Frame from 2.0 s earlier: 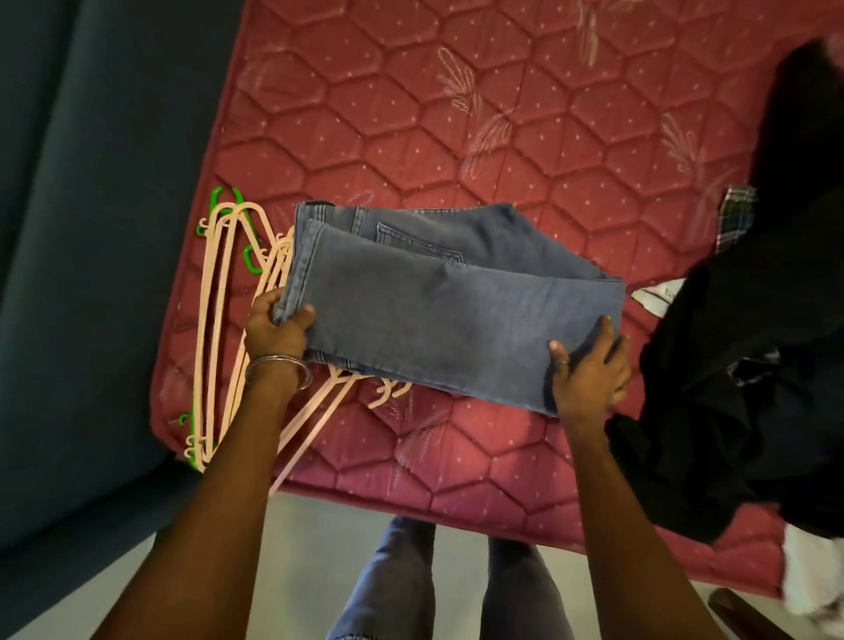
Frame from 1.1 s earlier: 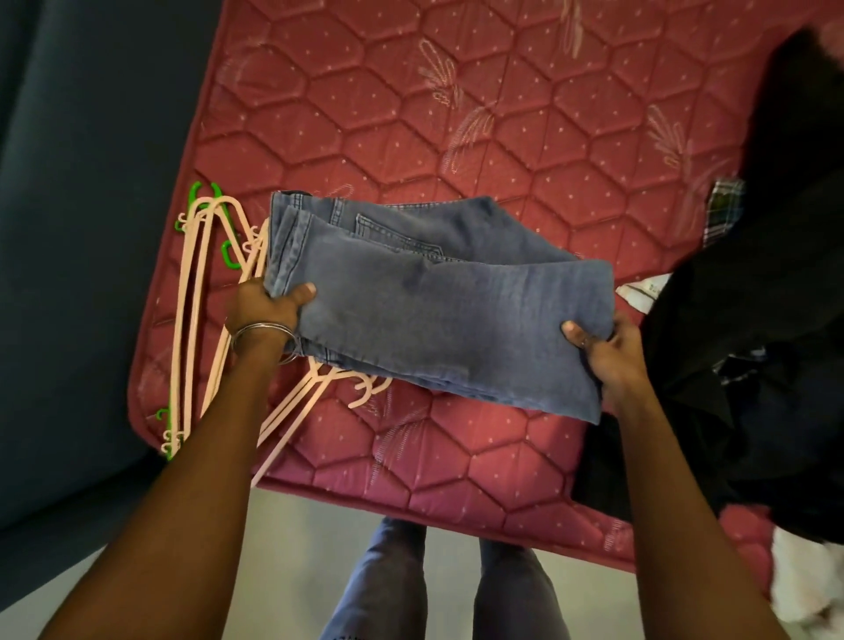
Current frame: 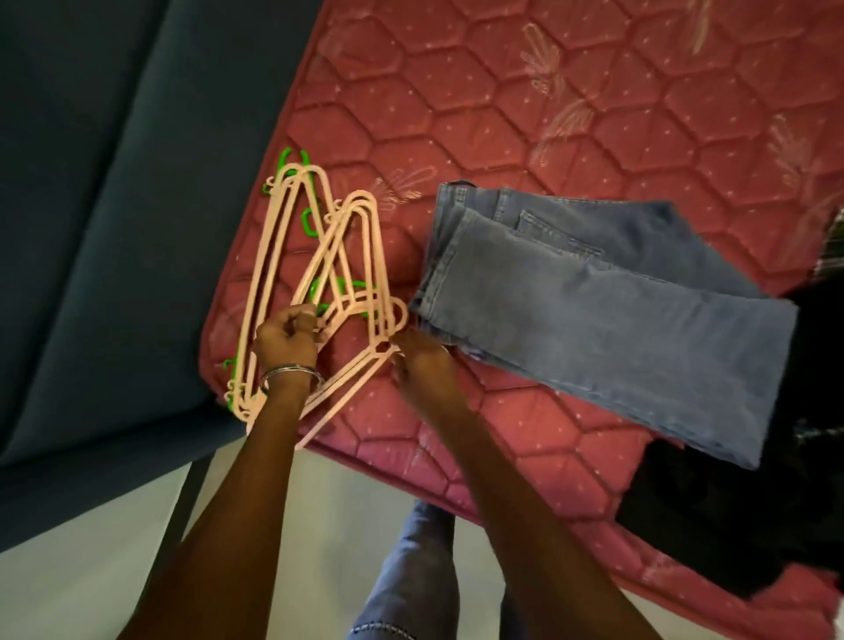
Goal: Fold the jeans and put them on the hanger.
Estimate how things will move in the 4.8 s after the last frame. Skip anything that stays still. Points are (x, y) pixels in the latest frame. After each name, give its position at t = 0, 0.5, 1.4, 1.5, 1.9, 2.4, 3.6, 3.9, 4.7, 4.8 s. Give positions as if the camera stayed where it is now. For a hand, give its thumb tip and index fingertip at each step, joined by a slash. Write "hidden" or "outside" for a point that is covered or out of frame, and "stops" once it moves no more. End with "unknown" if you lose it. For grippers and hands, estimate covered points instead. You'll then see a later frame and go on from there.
blue jeans: (607, 317) (607, 317) (607, 317) (607, 317) (607, 317) (607, 317) (617, 314) (611, 312) (638, 307) (638, 307)
pink plastic hanger: hidden hidden (589, 267) (687, 298) outside outside outside outside (708, 353) (705, 352)
bunch of pink hangers: (330, 303) (309, 288) (280, 291) stops
left hand: (308, 316)/(315, 312) (256, 328)/(264, 318) (453, 245)/(480, 251) (542, 267)/(570, 275) (741, 392)/(767, 409) outside (770, 391)/(736, 381) (768, 400)/(726, 361) (712, 279)/(728, 334) (718, 275)/(721, 340)
right hand: (405, 367)/(399, 352) (342, 301)/(352, 298) (694, 260)/(725, 253) (767, 320)/(758, 309) outside outside outside outside (718, 366)/(706, 358) (733, 379)/(730, 352)

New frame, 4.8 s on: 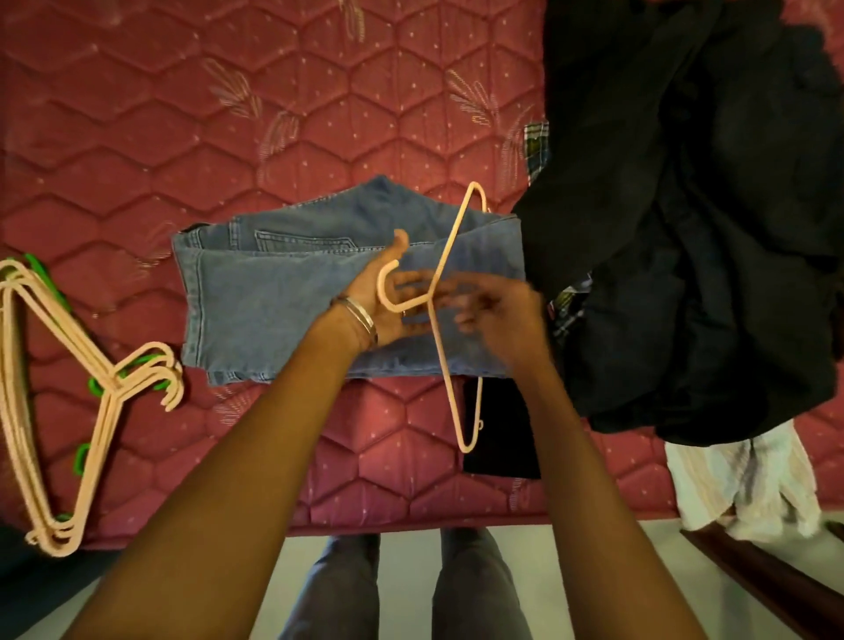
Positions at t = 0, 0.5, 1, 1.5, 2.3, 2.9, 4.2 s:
blue jeans: (340, 280) (343, 281) (351, 272) (353, 285) (372, 292) (371, 292) outside
pink plastic hanger: (430, 296) (387, 302) (258, 266) (329, 270) (320, 271) (317, 275) outside
left hand: (399, 228)/(444, 279) (392, 288)/(392, 277) (264, 251)/(277, 241) (327, 259)/(343, 251) (318, 256)/(334, 251) (316, 257)/(332, 250) unknown
right hand: (463, 308)/(442, 287) (482, 290)/(494, 288) (503, 261)/(504, 250) (465, 277)/(470, 236) (522, 282)/(521, 268) (503, 293)/(529, 286) outside

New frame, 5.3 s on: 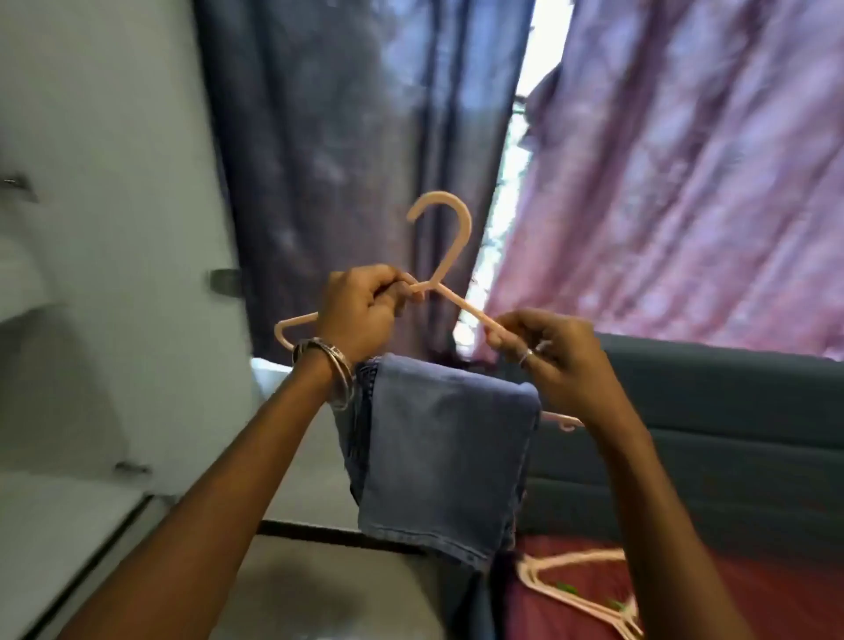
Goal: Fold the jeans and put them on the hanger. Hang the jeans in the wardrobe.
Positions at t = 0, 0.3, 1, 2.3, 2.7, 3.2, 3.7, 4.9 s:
blue jeans: (442, 455) outside outside hidden hidden hidden hidden hidden
pink plastic hanger: (433, 286) outside hidden hidden hidden hidden hidden hidden
left hand: (404, 287)/(420, 293) outside unknown
right hand: (489, 331)/(492, 342) (173, 281)/(166, 291) outside unknown

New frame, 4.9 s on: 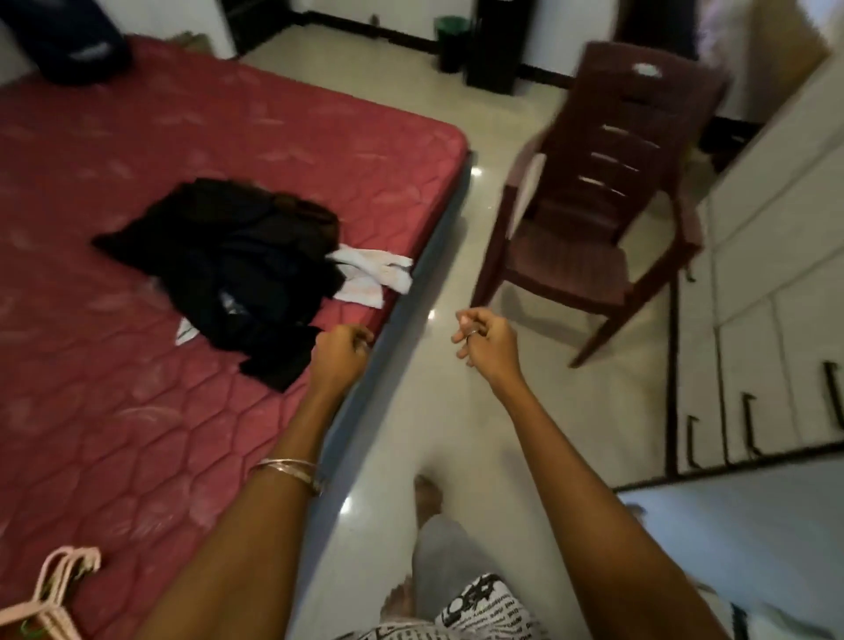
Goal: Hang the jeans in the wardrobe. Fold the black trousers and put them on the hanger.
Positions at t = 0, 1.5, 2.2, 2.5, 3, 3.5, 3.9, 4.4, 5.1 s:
black trousers: (231, 264) (181, 226) (143, 223) (171, 251) (143, 234) (141, 251) outside outside outside
left hand: (359, 348)/(369, 341) (187, 361)/(189, 350) (197, 286)/(201, 284) (152, 311)/(153, 306) (143, 266)/(134, 263) (156, 282)/(140, 276) outside outside outside
right hand: (468, 324)/(456, 322) (250, 236)/(259, 241) (199, 252)/(204, 255) (184, 250)/(196, 239) (181, 297)/(181, 314) (89, 197)/(95, 212) outside outside outside

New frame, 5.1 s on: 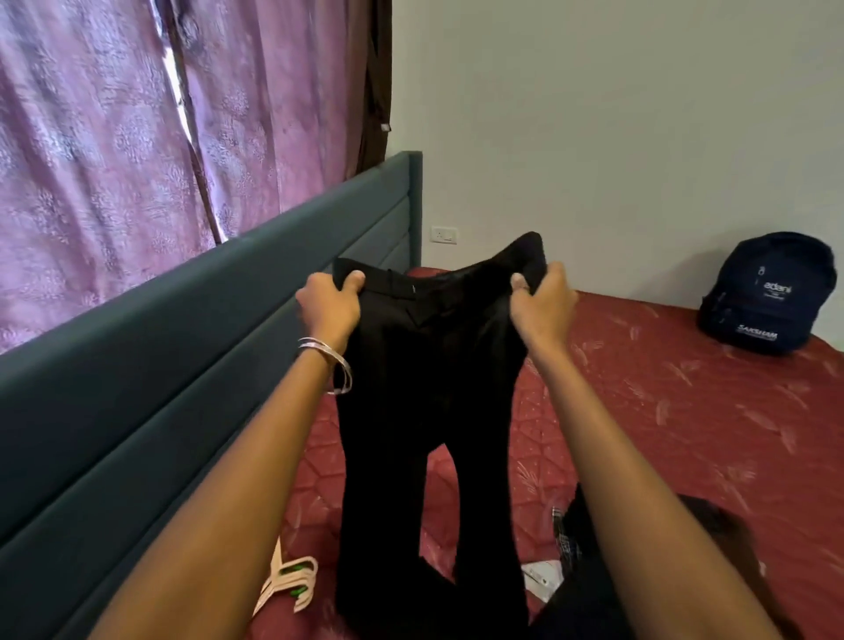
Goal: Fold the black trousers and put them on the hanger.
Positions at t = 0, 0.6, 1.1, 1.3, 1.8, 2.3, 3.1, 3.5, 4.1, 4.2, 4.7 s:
black trousers: (433, 422) (445, 459) (479, 459) (457, 454) (418, 419) (390, 418) (382, 402) (428, 400) (467, 499) (491, 481) (455, 459)
left hand: (359, 271)/(344, 297) (464, 265)/(479, 268) (488, 256)/(471, 224) (457, 216)/(448, 183) (329, 141)/(341, 109) (361, 152)/(361, 123) (400, 158)/(402, 129) (280, 190)/(283, 164) (308, 340)/(304, 323) (308, 346)/(300, 332) (285, 435)/(287, 428)
right hand: (520, 277)/(535, 283) (433, 330)/(454, 288) (486, 289)/(488, 272) (494, 367)/(481, 340) (482, 451)/(477, 395) (413, 428)/(436, 432) (434, 427)/(435, 419) (531, 378)/(527, 373) (557, 485)/(563, 480) (591, 460)/(595, 453) (519, 484)/(513, 467)

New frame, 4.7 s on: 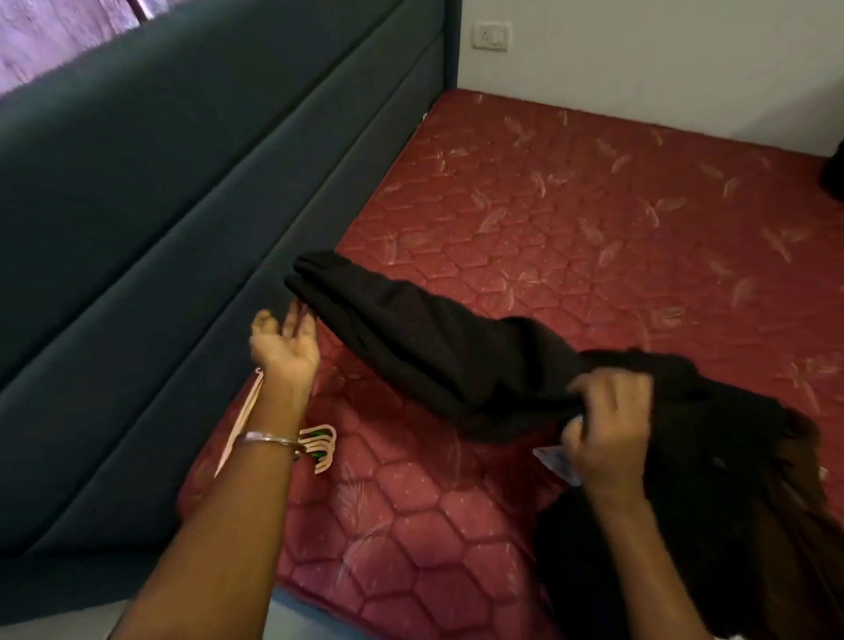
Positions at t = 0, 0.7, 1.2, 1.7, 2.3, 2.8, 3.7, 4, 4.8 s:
black trousers: (494, 369) (449, 463) (444, 461) (418, 458) (424, 461) (445, 456) (421, 444) (454, 462) (509, 516)
left hand: (273, 320)/(271, 313) (342, 412)/(306, 421) (343, 406)/(329, 415) (286, 424)/(273, 424) (503, 450)/(497, 439) (539, 438)/(530, 442) (482, 477)/(475, 460) (514, 537)/(547, 499) (590, 602)/(604, 581)
right hand: (583, 413)/(577, 389) (465, 581)/(471, 546) (469, 569)/(474, 534) (428, 552)/(424, 536) (576, 467)/(604, 478) (574, 448)/(574, 432) (562, 456)/(563, 454) (627, 467)/(632, 456) (752, 619)/outside

